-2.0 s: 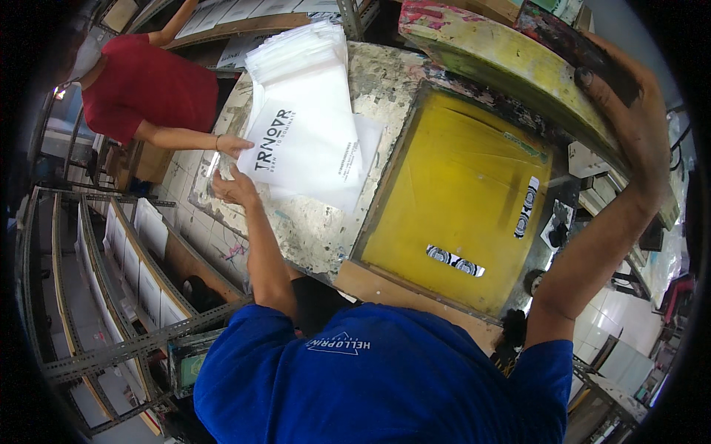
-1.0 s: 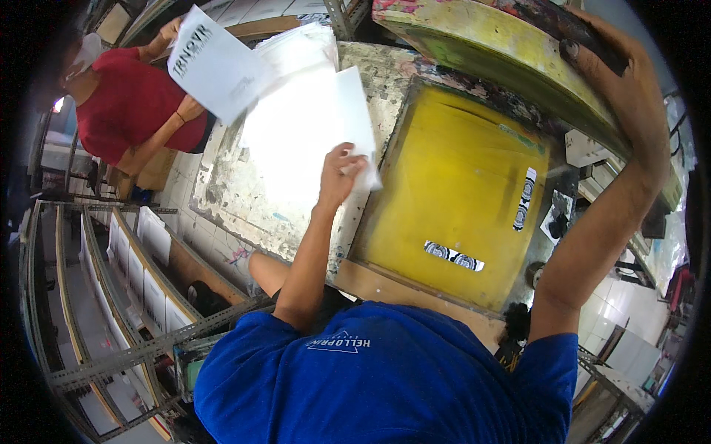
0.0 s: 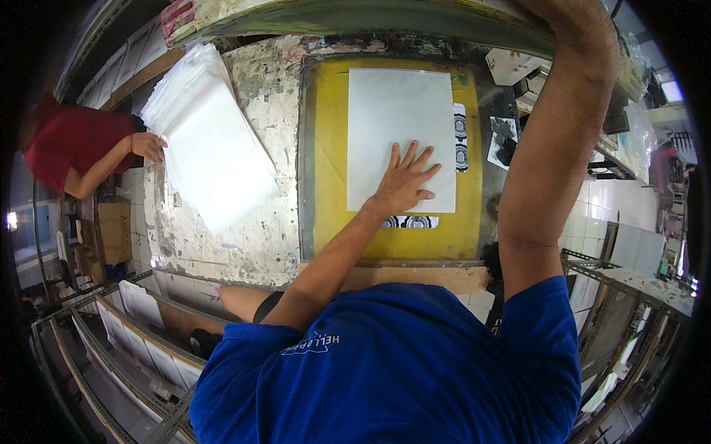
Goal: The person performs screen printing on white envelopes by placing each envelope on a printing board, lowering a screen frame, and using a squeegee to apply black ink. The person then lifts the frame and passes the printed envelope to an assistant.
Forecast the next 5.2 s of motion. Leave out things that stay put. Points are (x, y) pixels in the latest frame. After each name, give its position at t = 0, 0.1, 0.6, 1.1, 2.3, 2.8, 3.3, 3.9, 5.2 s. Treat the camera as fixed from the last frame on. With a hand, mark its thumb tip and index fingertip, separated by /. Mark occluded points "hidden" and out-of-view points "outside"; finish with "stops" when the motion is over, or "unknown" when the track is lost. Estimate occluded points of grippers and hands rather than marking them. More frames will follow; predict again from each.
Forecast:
ink-stained screen printing frame: (405, 18) (402, 19) (408, 39) (389, 134) (386, 130) (397, 134) (387, 110) (392, 37) (435, 8)
red and black squeegee: hidden hidden hidden (395, 195) (397, 42) (407, 109) (399, 92) hidden outside
white envelope: (401, 140) (401, 142) (402, 146) (402, 146) (402, 146) (402, 146) (402, 146) (402, 146) (244, 161)
left hand: (431, 197)/(438, 167) (431, 199)/(438, 169) (417, 179)/(413, 139) (334, 236)/(301, 202) (340, 243)/(315, 217) (338, 242)/(308, 217) (262, 157)/(218, 142) (355, 86)/(347, 75) (172, 176)/(170, 177)
right hand: outside outside outside (402, 203)/(391, 172) (393, 46)/(378, 25) (419, 110)/(413, 73) (422, 124)/(395, 60) outside outside

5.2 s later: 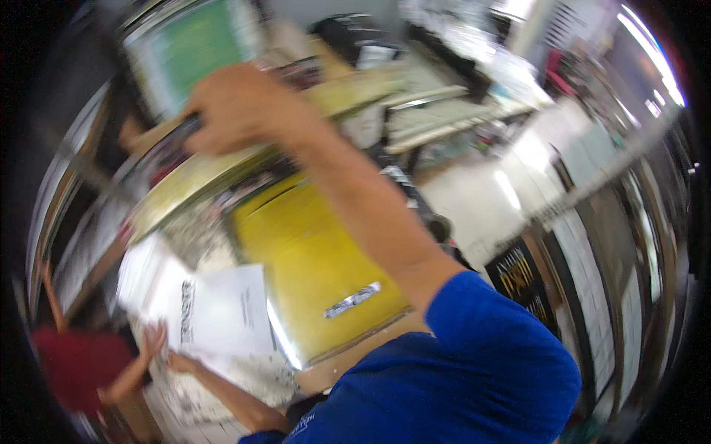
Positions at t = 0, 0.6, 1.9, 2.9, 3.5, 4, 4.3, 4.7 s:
ink-stained screen printing frame: (261, 150) (241, 161) (217, 183) (243, 170) (248, 188) (298, 240) (312, 238) (311, 238)
red and black squeegee: (228, 111) (214, 107) (200, 126) hidden hidden (313, 281) (344, 287) (307, 212)
white envelope: (217, 311) (172, 374) (172, 374) (172, 374) hidden hidden hidden hidden
white envelope: hidden hidden (200, 316) (323, 239) (322, 244) hidden hidden hidden
left hand: (164, 339)/(162, 340) outside (252, 313)/(246, 308) (367, 260)/(357, 238) (356, 261)/(341, 237) (299, 336)/(266, 323) (314, 339)/(287, 328) (316, 341)/(288, 331)
right hand: (201, 147)/(195, 122) (232, 107)/(217, 90) (203, 134)/(202, 111) (200, 130)/(205, 110) (204, 144)/(203, 120) (322, 283)/(296, 264) (348, 295)/(318, 278) (311, 218)/(285, 201)

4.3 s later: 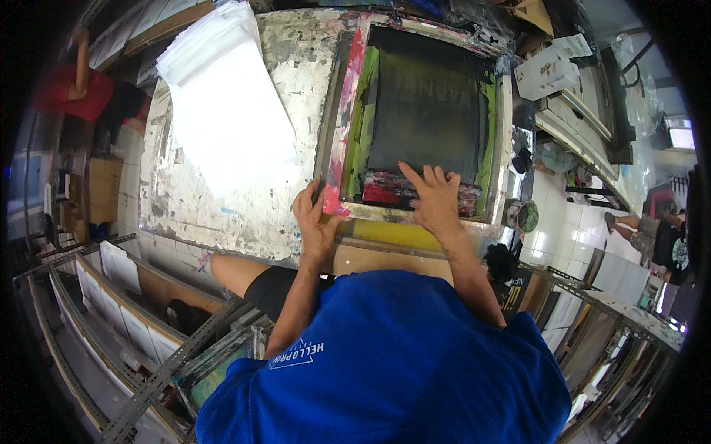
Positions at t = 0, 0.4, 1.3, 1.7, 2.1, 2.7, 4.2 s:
ink-stained screen printing frame: (422, 122) (420, 122) (421, 119) (449, 108) (492, 21) outside (456, 1)
red and black squeegee: (420, 191) (432, 96) (438, 105) (464, 186) outside outside outside
white envelope: hidden hidden hidden hidden (478, 108) (444, 103) (198, 154)
left hand: (347, 216)/(329, 188) (348, 220)/(327, 191) (345, 220)/(325, 193) (335, 188)/(303, 163) (370, 56)/(360, 45) (351, 48)/(348, 49) (263, 133)/(261, 136)
right hand: (415, 200)/(403, 164) (431, 104)/(420, 70) (433, 108)/(418, 88) (443, 209)/(441, 156) (518, 8)/outside outside outside

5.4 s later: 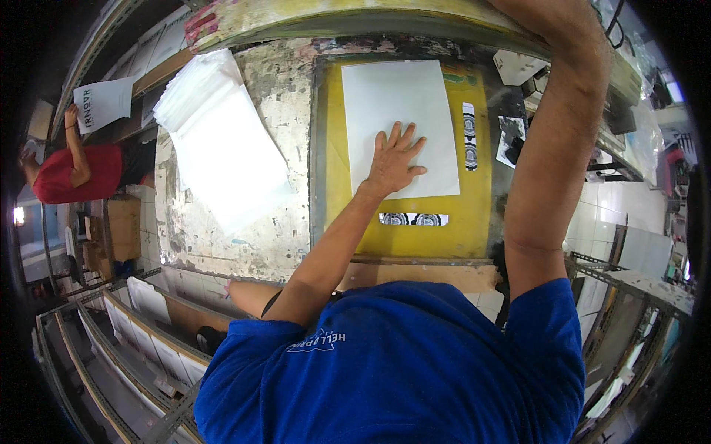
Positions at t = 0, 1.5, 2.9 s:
ink-stained screen printing frame: (411, 22) (403, 130) (402, 129)
red and black squeegee: hidden (414, 192) (413, 40)
left hand: (423, 172)/(423, 140) (350, 236)/(318, 203) (354, 239)/(326, 213)
right hand: outside (416, 195)/(401, 166) (411, 44)/(401, 21)

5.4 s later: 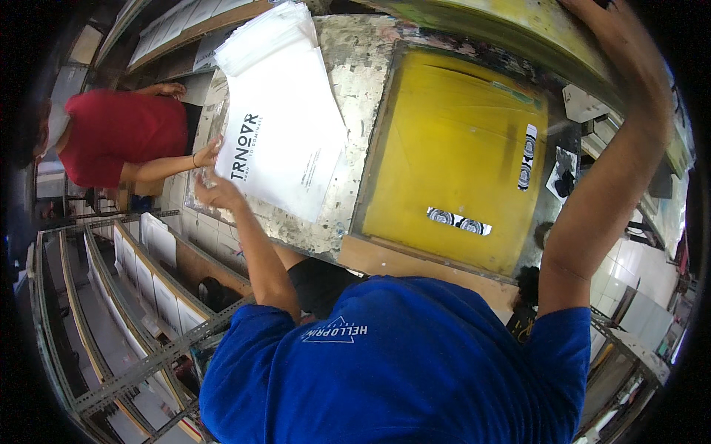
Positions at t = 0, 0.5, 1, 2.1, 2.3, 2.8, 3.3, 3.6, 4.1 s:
ink-stained screen printing frame: hidden hidden (520, 34) (531, 50) (524, 56) (517, 56) (474, 137) (470, 131) (460, 140)
red and black squeegee: hidden hidden hidden hidden hidden hidden (469, 201) (463, 197) (485, 79)
white envelope: (280, 159) (231, 158) stops
white envelope: hidden (287, 117) (385, 136) (475, 148) stops
left hand: (211, 168)/(210, 170) (340, 162)/(337, 156) (416, 167)/(410, 138) (488, 192)/(498, 162) (474, 169)/(469, 129) (450, 169)/(444, 127) (396, 218)/(374, 182) (394, 222)/(375, 189) (396, 228)/(374, 194)

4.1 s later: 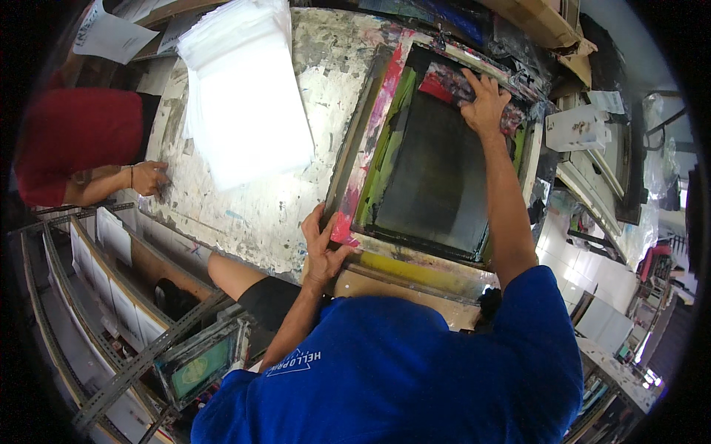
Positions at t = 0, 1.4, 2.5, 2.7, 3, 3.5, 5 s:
ink-stained screen printing frame: (435, 161) (557, 162) (562, 69) (550, 69) (544, 65) (542, 67) (578, 117)
red and black squeegee: (469, 98) (600, 131) (631, 62) (635, 50) (629, 42) (624, 38) hidden
white envelope: (457, 184) (457, 184) (354, 133) (286, 139) (240, 150) (219, 170) hidden
white envelope: (253, 112) (253, 112) (253, 112) (253, 113) (252, 113) (250, 114) (445, 165)
left hand: (360, 248)/(339, 212) (379, 99)/(344, 67) (258, 108)/(257, 108) (197, 148)/(197, 149) (167, 169)/(161, 176) (310, 162)/(304, 151) (446, 234)/(464, 213)
right hand: (464, 103)/(464, 69) (604, 149)/(599, 77) unknown

